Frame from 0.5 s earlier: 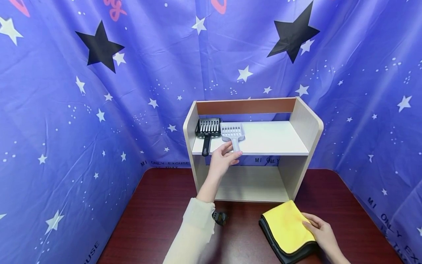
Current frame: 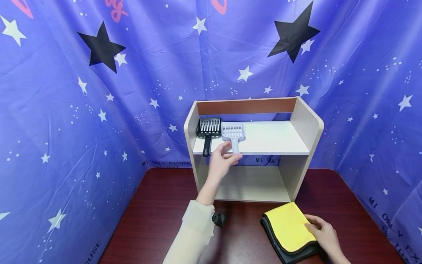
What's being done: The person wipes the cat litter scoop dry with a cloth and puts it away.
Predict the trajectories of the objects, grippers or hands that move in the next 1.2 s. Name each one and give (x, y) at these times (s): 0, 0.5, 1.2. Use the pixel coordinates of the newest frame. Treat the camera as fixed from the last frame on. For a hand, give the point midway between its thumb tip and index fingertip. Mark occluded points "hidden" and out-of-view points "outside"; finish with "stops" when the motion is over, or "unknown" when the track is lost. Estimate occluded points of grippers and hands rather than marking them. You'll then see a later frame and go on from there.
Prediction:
left hand: (239, 148) (235, 152) (226, 168)
right hand: (309, 222) (312, 223) (319, 220)

